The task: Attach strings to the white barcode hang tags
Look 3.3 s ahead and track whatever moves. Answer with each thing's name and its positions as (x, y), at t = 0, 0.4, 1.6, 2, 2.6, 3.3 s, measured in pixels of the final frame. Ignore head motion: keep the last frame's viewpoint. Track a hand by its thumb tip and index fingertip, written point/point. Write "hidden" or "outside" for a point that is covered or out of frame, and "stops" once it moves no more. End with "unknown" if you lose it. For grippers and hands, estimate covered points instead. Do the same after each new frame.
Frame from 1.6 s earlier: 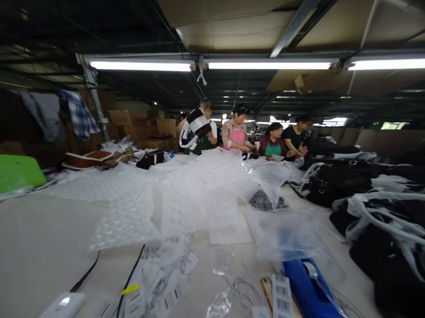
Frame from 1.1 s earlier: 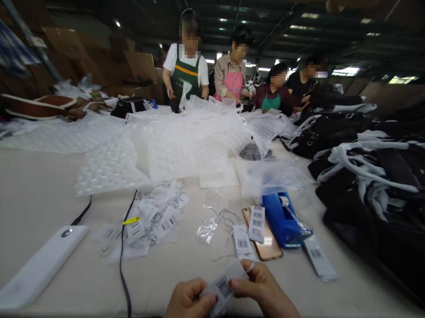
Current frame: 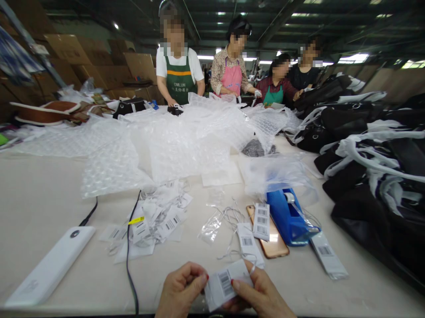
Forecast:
white barcode hang tags: (227, 284) (222, 284) (225, 270) (228, 267) (229, 263) (226, 266)
clear plastic tag sleeve: (214, 291) (210, 293) (213, 267) (214, 264) stops
right hand: (230, 279)/(226, 278) (226, 282)/(223, 280) (228, 270)/(225, 264) (232, 268)/(230, 258) (233, 263)/(231, 251) (230, 266)/(229, 262)

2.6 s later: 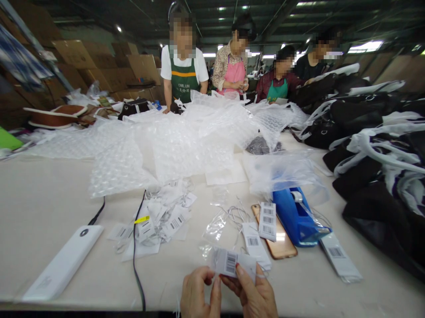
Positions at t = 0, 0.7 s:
right hand: (238, 265)/(237, 252) (236, 268)/(234, 263)

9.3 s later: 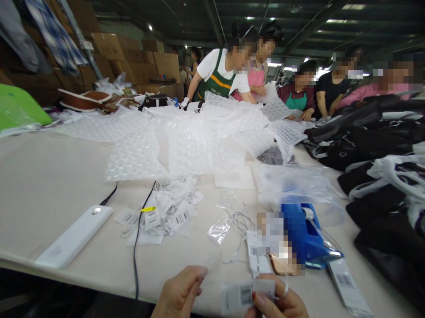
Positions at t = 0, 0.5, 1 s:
clear plastic tag sleeve: (212, 283) (217, 288) (215, 301)
left hand: (201, 280)/(210, 277) (203, 291)/(213, 291) (203, 302)/(209, 306)

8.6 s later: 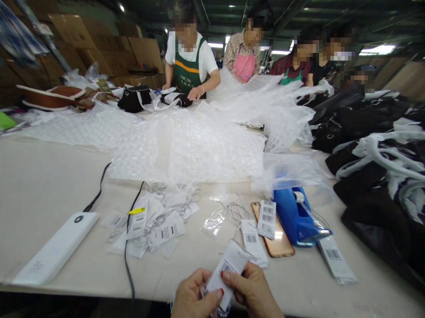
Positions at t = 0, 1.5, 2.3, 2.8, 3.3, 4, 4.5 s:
white barcode hang tags: (227, 272) (227, 271) hidden hidden (230, 264) (234, 262) (232, 261)
clear plastic tag sleeve: (220, 299) (221, 289) hidden hidden (224, 280) (226, 288) (225, 292)
left hand: (225, 288)/(221, 287) (220, 263)/(217, 273) unknown
right hand: (222, 272)/(227, 277) (230, 251)/(232, 256) unknown

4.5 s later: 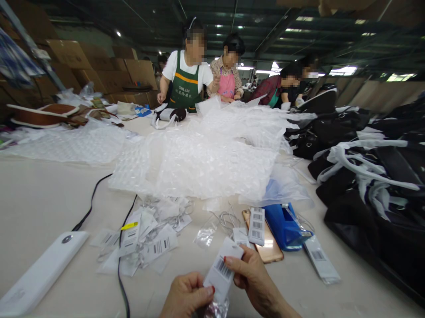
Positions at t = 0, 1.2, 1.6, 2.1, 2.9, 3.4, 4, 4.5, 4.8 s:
white barcode hang tags: (223, 269) (229, 274) (231, 274) (237, 266) (218, 271) (211, 272) (203, 263) (208, 281) (212, 301)
clear plastic tag sleeve: (216, 300) (221, 305) (223, 307) (211, 298) hidden hidden hidden hidden (205, 262)
left hand: (216, 286)/(208, 296) (218, 299)/(214, 305) (218, 297)/(216, 293) (211, 277)/(206, 289) (213, 260)/(233, 274) (203, 267)/(217, 271) (197, 259)/(210, 262) (189, 303)/(203, 283) outside
right hand: (225, 257)/(228, 259) (227, 265)/(229, 268) (229, 264)/(232, 265) (236, 255)/(239, 258) (215, 264)/(218, 266) (220, 245)/(220, 255) (209, 261)/(211, 268) (214, 287)/(217, 286) (216, 303)/(214, 298)

